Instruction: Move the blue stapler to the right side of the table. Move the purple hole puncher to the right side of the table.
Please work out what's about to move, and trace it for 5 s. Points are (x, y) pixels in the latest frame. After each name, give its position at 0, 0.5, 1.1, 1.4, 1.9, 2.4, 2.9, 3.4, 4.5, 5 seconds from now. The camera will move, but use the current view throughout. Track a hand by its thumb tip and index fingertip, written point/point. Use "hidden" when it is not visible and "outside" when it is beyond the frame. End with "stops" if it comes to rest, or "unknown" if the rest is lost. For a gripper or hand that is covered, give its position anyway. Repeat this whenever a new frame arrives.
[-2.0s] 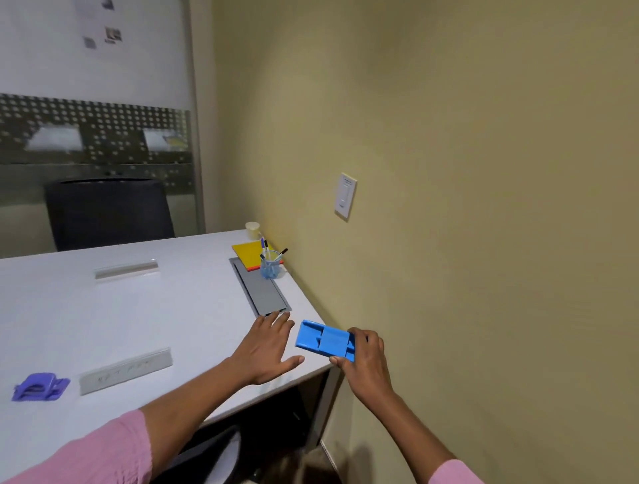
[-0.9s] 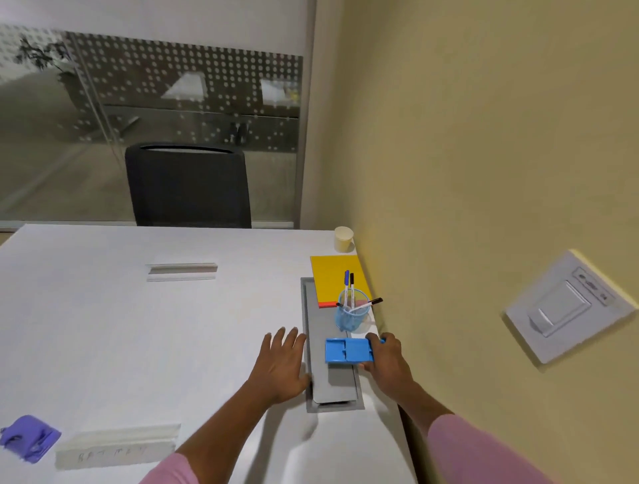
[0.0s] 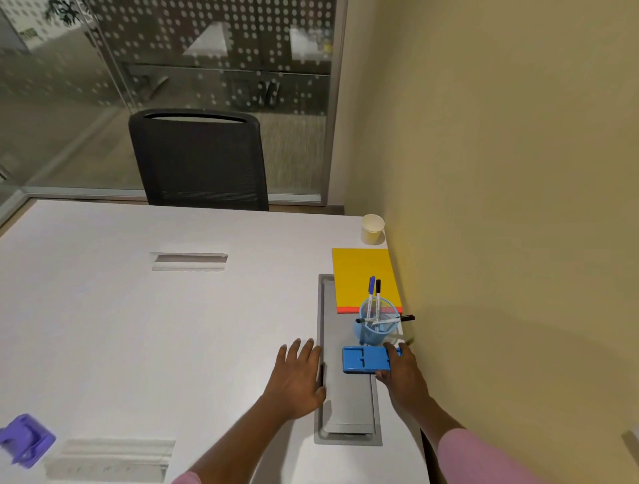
purple hole puncher: (26, 440) (26, 440) (26, 440) (26, 440) (19, 441) (21, 441) (15, 433) (191, 396) (377, 397) (376, 395)
left hand: (325, 385)/(317, 344) (286, 393)/(277, 350) (88, 451)/(79, 402) outside/(1, 438) outside outside outside/(3, 435) (185, 427)/(189, 386) (333, 403)/(327, 358) (327, 403)/(322, 363)
right hand: (376, 371)/(386, 343) (341, 387)/(367, 355) (155, 411)/(177, 374) (58, 439)/(85, 405) (4, 440)/(26, 428) (16, 432)/(18, 437) (7, 438)/(1, 441) (192, 392)/(213, 366) (380, 398)/(385, 403) (382, 390)/(386, 400)

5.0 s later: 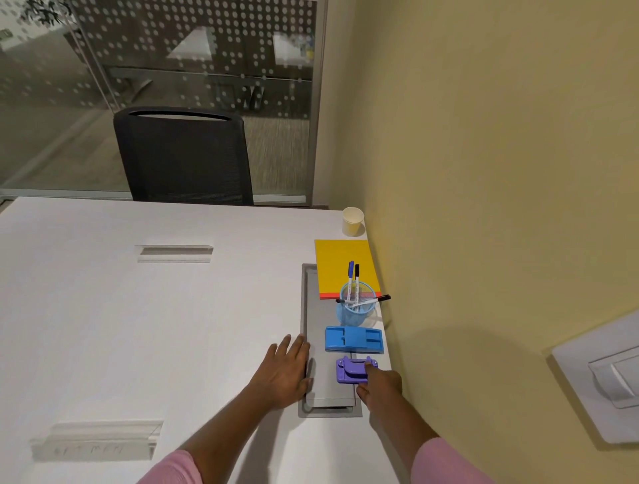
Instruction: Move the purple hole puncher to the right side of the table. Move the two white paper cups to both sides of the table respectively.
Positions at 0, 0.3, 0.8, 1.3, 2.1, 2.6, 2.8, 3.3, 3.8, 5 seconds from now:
left hand: (309, 375)/(305, 340) (305, 377)/(300, 343) (270, 369)/(253, 328) outside unknown
right hand: (361, 364)/(365, 374) (364, 371)/(365, 375) (317, 349)/(338, 332) outside/(69, 419) unknown

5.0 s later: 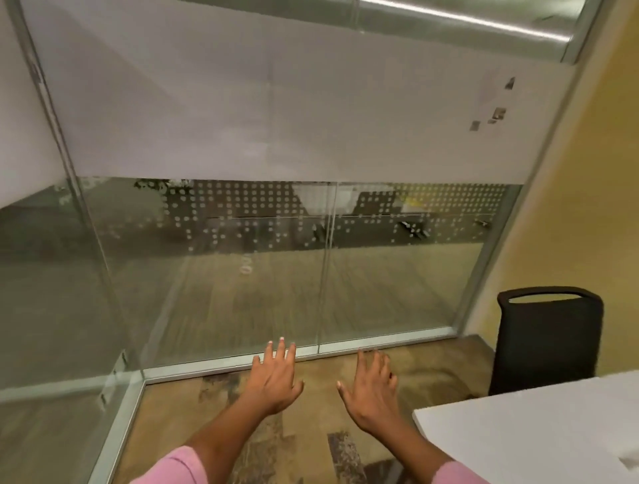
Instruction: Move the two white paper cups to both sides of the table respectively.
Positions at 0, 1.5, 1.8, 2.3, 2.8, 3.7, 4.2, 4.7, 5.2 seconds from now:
left hand: (305, 378)/(292, 342) (465, 248)/(472, 237) (512, 249)/(521, 239) (599, 275)/(617, 267) outside outside outside outside outside
right hand: (339, 379)/(363, 349) (474, 245)/(497, 247) (519, 243)/(545, 246) (605, 264)/(637, 273) outside outside outside outside outside

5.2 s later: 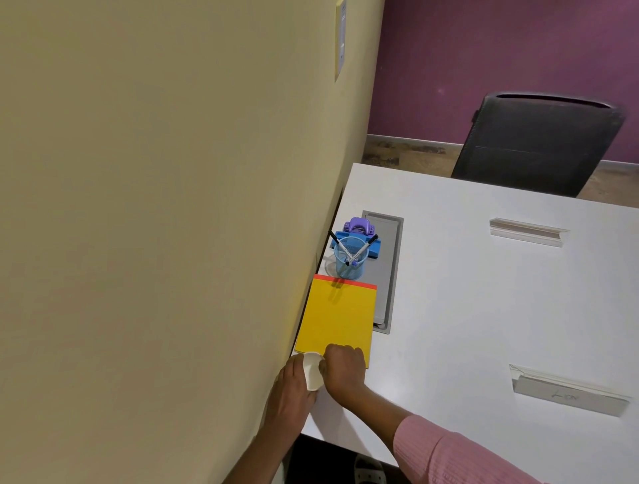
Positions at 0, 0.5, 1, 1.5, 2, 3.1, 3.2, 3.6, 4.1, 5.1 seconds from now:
white paper cup: (313, 370) (309, 369) (359, 375) (502, 427) outside outside outside outside outside outside
left hand: (322, 385)/(300, 349) (331, 398)/(291, 347) (367, 421)/(321, 354) (491, 458)/(459, 383) (598, 458)/(563, 388) outside/(610, 385) outside/(605, 386) (632, 438)/(592, 389) (588, 431)/(549, 381) (332, 402)/(309, 353)
right hand: (326, 354)/(329, 360) (321, 355)/(326, 359) (374, 370)/(379, 370) (535, 431)/(538, 437) outside outside outside outside outside (335, 376)/(344, 369)

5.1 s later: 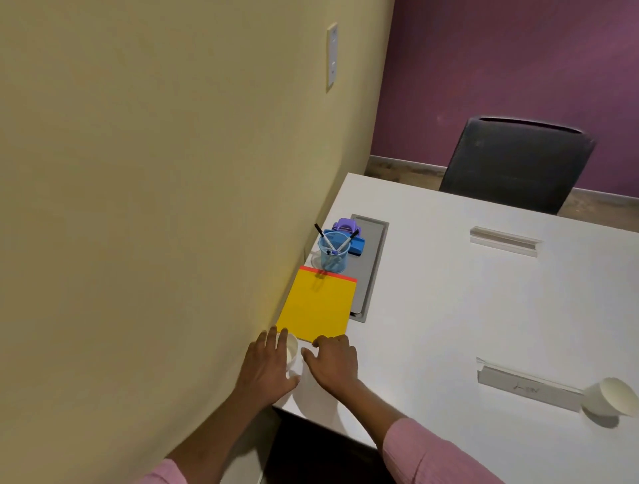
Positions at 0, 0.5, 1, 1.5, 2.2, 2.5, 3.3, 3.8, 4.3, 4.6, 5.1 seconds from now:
white paper cup: (290, 349) (290, 352) (370, 344) outside outside hidden hidden outside outside outside outside
left hand: (300, 372)/(284, 327) (293, 373)/(277, 332) (357, 372)/(339, 317) (586, 448)/(572, 381) outside unknown
right hand: (304, 347)/(315, 344) (298, 356)/(300, 351) (388, 353)/(386, 344) outside unknown

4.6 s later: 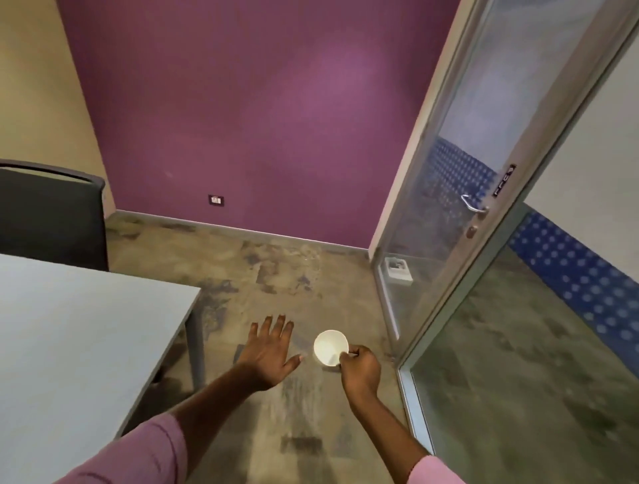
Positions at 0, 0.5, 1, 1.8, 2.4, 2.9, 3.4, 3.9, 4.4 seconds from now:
white paper cup: (330, 347) (275, 240) (230, 174) (139, 128) (34, 118) outside outside outside outside
left hand: (302, 353)/(289, 320) (258, 248)/(242, 231) (222, 182)/(202, 176) (133, 136)/(109, 128) (42, 128)/(8, 124) outside outside outside outside
right hand: (343, 357)/(343, 350) (285, 244)/(285, 241) (241, 174)/(238, 173) (147, 127)/(144, 127) (43, 116)/(39, 117) outside outside outside outside

